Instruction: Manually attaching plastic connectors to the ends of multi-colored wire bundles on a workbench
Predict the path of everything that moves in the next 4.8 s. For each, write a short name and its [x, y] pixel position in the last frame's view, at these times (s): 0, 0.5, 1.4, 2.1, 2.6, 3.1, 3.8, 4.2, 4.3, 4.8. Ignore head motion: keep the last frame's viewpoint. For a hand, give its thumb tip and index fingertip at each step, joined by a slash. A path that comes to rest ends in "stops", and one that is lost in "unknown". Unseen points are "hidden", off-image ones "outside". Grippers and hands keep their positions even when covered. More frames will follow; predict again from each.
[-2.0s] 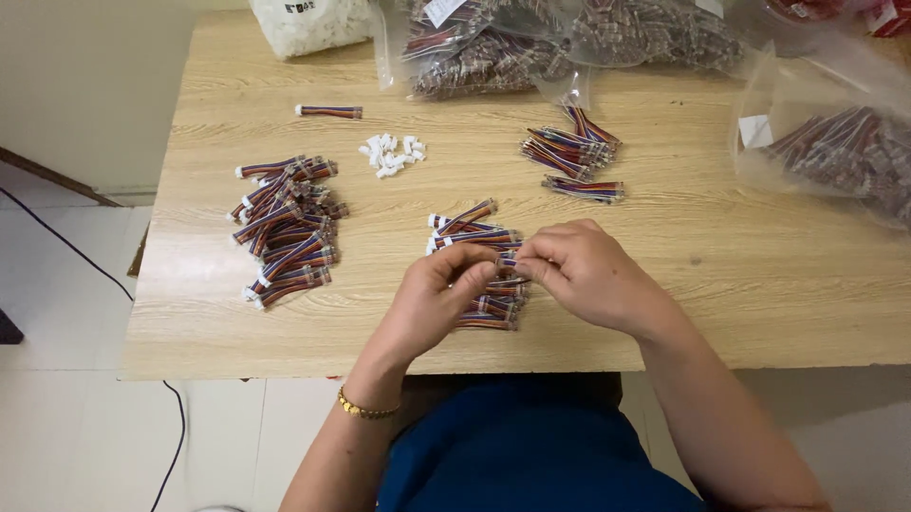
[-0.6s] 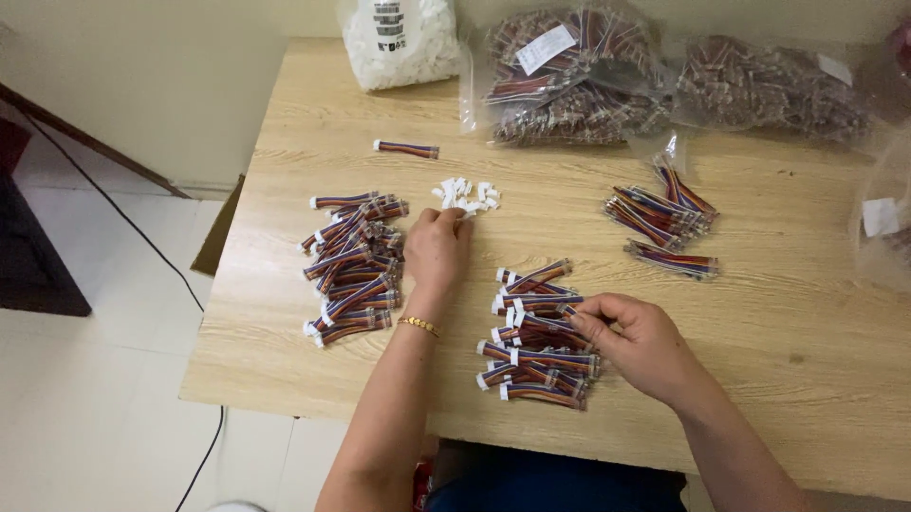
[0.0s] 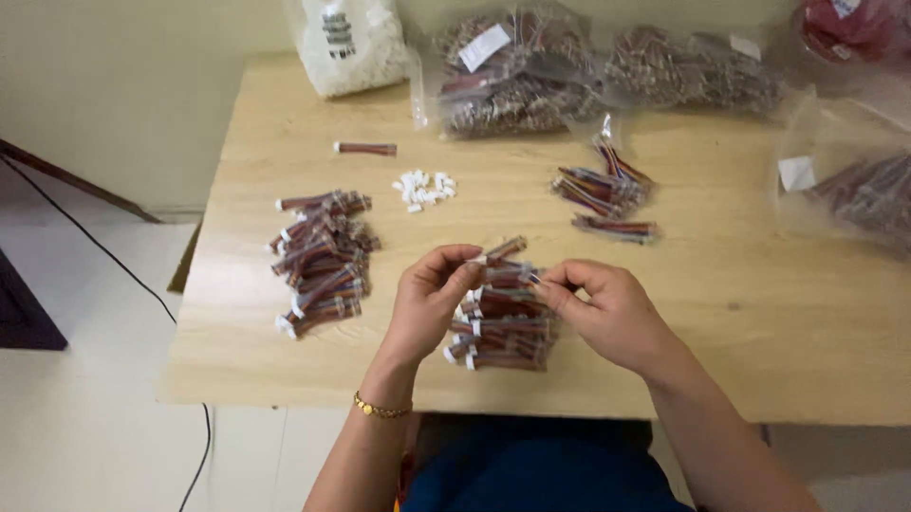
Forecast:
multi-colored wire bundle: [538, 282] [544, 319] [539, 328] [540, 327] [535, 329] [534, 324] [535, 327] [539, 326] stops
small white plastic connector: [478, 259] [513, 308] [517, 315] [515, 316] [513, 317] [512, 315] [511, 318] [514, 317] stops
left hand: [475, 267]/[477, 251] [508, 309]/[516, 286] [506, 312]/[519, 295] [507, 315]/[518, 298] [506, 315]/[516, 295] [504, 312]/[514, 293] [505, 318]/[514, 298] [508, 320]/[516, 298] stops
right hand: [541, 289]/[540, 296] [547, 326]/[547, 335] [545, 334]/[550, 343] [547, 330]/[555, 342] [544, 335]/[551, 344] [544, 328]/[553, 339] [541, 328]/[551, 339] [548, 329]/[551, 336] [549, 325]/[556, 334] [552, 329]/[561, 340]

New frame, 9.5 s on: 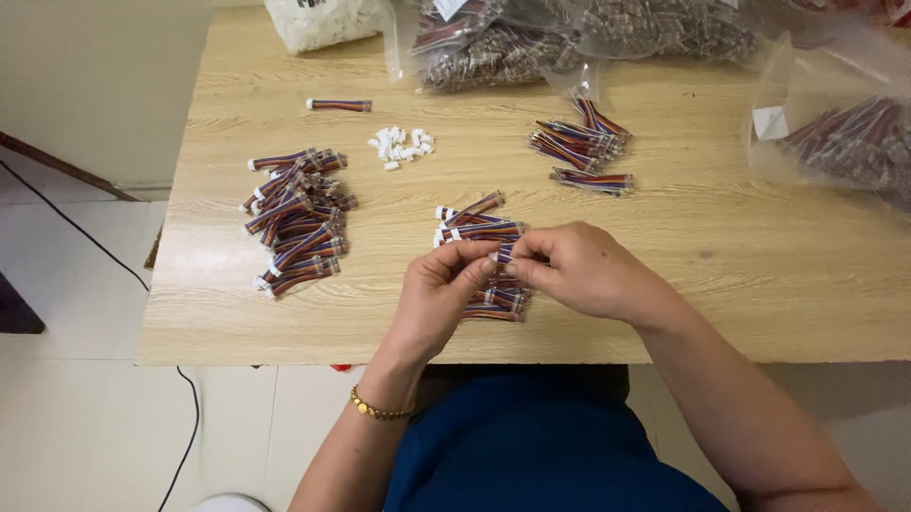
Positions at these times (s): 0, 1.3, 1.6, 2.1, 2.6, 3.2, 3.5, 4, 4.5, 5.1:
multi-colored wire bundle: [510, 255] [502, 266] [500, 245] [510, 226] [512, 229] [513, 229] [515, 235] [512, 247] [502, 241] [504, 242]
small white plastic connector: [494, 256] [489, 266] [475, 238] [475, 208] [471, 208] [477, 212] [481, 221] [482, 236] stops
left hand: [494, 264]/[497, 247] [489, 266]/[497, 255] [476, 240]/[482, 226] [496, 239]/[500, 237] [493, 230]/[495, 235] [490, 232]/[492, 231] [485, 236]/[490, 238] [472, 228]/[481, 218] [466, 232]/[480, 224] [469, 236]/[484, 229]
right hand: [511, 270]/[521, 277] [505, 266]/[523, 279] [519, 257]/[518, 272] [519, 240]/[514, 244] [519, 246]/[516, 249] [502, 237]/[499, 240] [505, 240]/[508, 256] [500, 256]/[504, 265] [503, 266]/[514, 274] [510, 252]/[519, 265]

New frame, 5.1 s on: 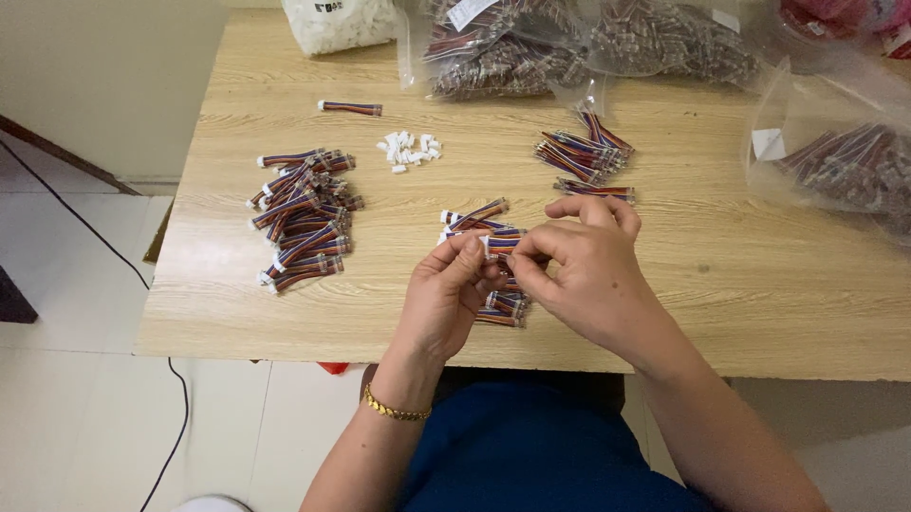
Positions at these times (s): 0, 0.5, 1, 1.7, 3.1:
right hand: [515, 256]/[524, 269] [511, 253]/[518, 266] [510, 250]/[514, 263] [508, 253]/[516, 264] [501, 249]/[504, 255]

